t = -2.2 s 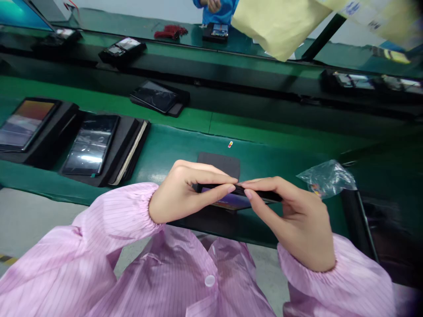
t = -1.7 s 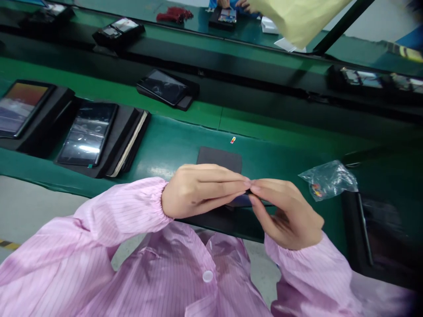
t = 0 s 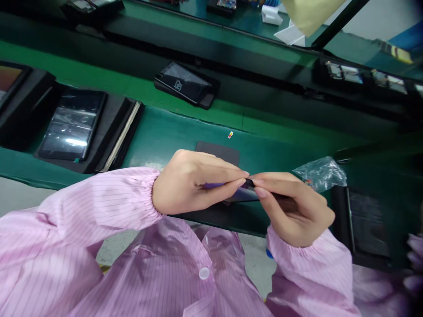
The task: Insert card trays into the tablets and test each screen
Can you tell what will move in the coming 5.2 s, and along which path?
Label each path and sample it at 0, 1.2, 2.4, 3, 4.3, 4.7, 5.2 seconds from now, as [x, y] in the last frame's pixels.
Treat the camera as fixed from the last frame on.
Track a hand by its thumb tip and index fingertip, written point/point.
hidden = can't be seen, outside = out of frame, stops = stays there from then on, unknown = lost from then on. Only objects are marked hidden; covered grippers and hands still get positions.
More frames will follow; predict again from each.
black tablet with colorful home screen: [243, 190] [230, 174] [217, 174] [214, 178] [226, 180] [225, 194] [231, 185]
left hand: [242, 184]/[254, 187] [237, 180]/[251, 184] [232, 194]/[243, 180] [230, 194]/[242, 189] [223, 187]/[235, 185] [230, 177]/[241, 173] [227, 153]/[234, 155]
right hand: [255, 191]/[254, 187] [254, 186]/[250, 182] [255, 192]/[251, 191] [248, 195]/[241, 193] [242, 187]/[234, 187] [242, 179]/[237, 176] [246, 167]/[252, 157]

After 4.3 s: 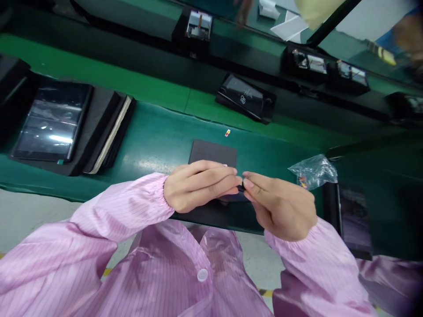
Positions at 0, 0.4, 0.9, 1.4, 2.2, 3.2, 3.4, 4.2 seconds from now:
black tablet with colorful home screen: [238, 190] [238, 208] [245, 197] [259, 191] [214, 186] [215, 69] [220, 69] [220, 69]
dark gray foam pad: [213, 158] [213, 158] [213, 158] [213, 158] [209, 192] [215, 78] [220, 78] [220, 78]
black tablet with boot logo: [245, 96] [245, 96] [245, 96] [245, 96] [245, 96] [311, 97] [315, 97] [88, 87]
dark gray foam pad: [251, 100] [251, 100] [251, 100] [251, 100] [251, 100] [308, 103] [311, 103] [75, 98]
left hand: [226, 191]/[239, 189] [233, 181]/[245, 177] [231, 155]/[238, 157] [230, 171]/[241, 165] [195, 140]/[194, 129] [230, 100]/[219, 77] [276, 90]/[266, 84] [12, 96]/[41, 108]
right hand: [247, 191]/[238, 191] [245, 181]/[241, 179] [249, 169]/[256, 159] [240, 185]/[248, 166] [255, 145]/[239, 143] unknown

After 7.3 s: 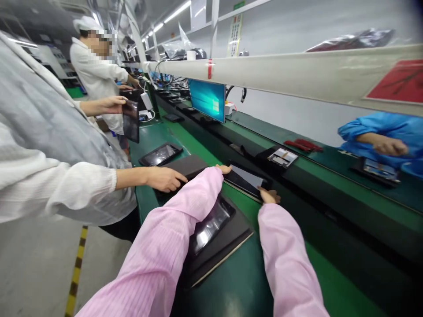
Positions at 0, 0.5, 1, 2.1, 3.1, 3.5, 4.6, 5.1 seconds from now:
black tablet with blue screen: [246, 180] [208, 168] [175, 171] [181, 177] stops
gray foam pad with pale edge: [245, 186] [207, 174] [175, 177] [180, 180] stops
black tablet with screen film: [210, 224] [210, 224] [210, 224] outside outside hidden hidden hidden
dark gray foam pad: [218, 235] [218, 235] [218, 235] outside outside stops
right hand: [257, 183]/[260, 183] [227, 159]/[230, 157] [194, 160]/[199, 157] outside unknown

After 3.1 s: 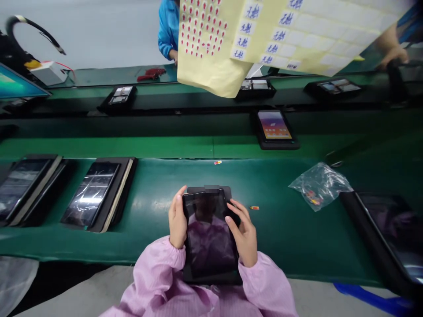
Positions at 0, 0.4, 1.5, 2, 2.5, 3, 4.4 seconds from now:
black tablet with screen film: [210, 232] [209, 207] [204, 226] [203, 224] [207, 203] [210, 193] [211, 191]
small red and white test card: [217, 162] [215, 168] [194, 214] [194, 191] [195, 174] [200, 158] [201, 156]
left hand: [179, 195]/[186, 188] [174, 185]/[186, 181] [169, 214]/[178, 216] [168, 215]/[177, 219] [161, 168]/[198, 176] [177, 149]/[204, 161] [182, 149]/[204, 160]
right hand: [230, 216]/[228, 206] [215, 164]/[213, 163] [193, 222]/[196, 222] [187, 229]/[194, 232] [210, 208]/[207, 183] [233, 196]/[230, 177] [187, 216]/[198, 189]

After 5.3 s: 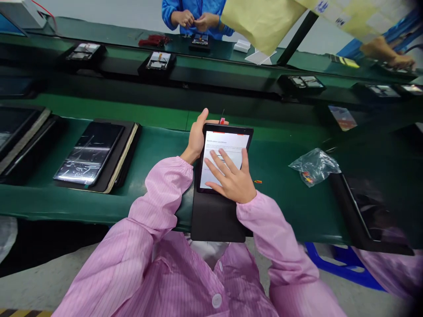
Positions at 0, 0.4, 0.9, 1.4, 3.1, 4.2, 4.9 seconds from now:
black tablet with screen film: [224, 160] [224, 159] [223, 161] [221, 177] [224, 201] [235, 96] [235, 96]
dark gray foam pad: [218, 205] [218, 205] [218, 205] [218, 205] [221, 212] [236, 105] [236, 105]
black tablet with screen film: [89, 152] [89, 152] [89, 152] [89, 152] [89, 152] [89, 152] [108, 156]
dark gray foam pad: [99, 157] [99, 157] [99, 157] [99, 157] [99, 157] [99, 157] [117, 159]
small red and white test card: [223, 121] [223, 121] [225, 123] [229, 138] [268, 192] hidden hidden
left hand: [204, 107]/[225, 118] [205, 106]/[225, 116] [208, 108]/[227, 121] [212, 124]/[227, 136] [200, 160]/[208, 167] [231, 125]/[221, 112] [84, 149]/[93, 163]
right hand: [209, 182]/[208, 160] [213, 186]/[221, 162] [205, 205]/[208, 184] [246, 149]/[243, 141] [277, 189]/[272, 193] unknown

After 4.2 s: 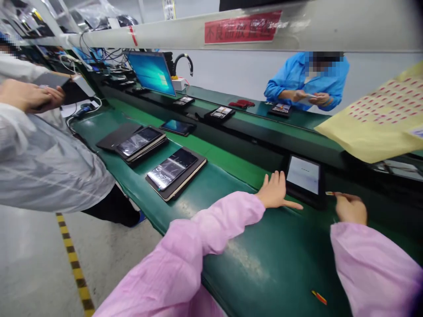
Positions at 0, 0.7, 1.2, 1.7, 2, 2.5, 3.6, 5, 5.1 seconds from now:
black tablet with screen film: [172, 169] [181, 176] [249, 251] [255, 254] [254, 254] [305, 261] [289, 265] [294, 240] [295, 238]
dark gray foam pad: [177, 173] [186, 180] [247, 256] [246, 268] stops
small red and white test card: hidden hidden [271, 262] [283, 261] [279, 244] [358, 298] [298, 239] [305, 235] [307, 234]
left hand: [297, 201]/[288, 182] [173, 165]/[170, 174] [232, 236]/[232, 226] [238, 223]/[240, 209] [242, 211]/[247, 205] [264, 215]/[282, 209] [296, 227]/[297, 230] unknown

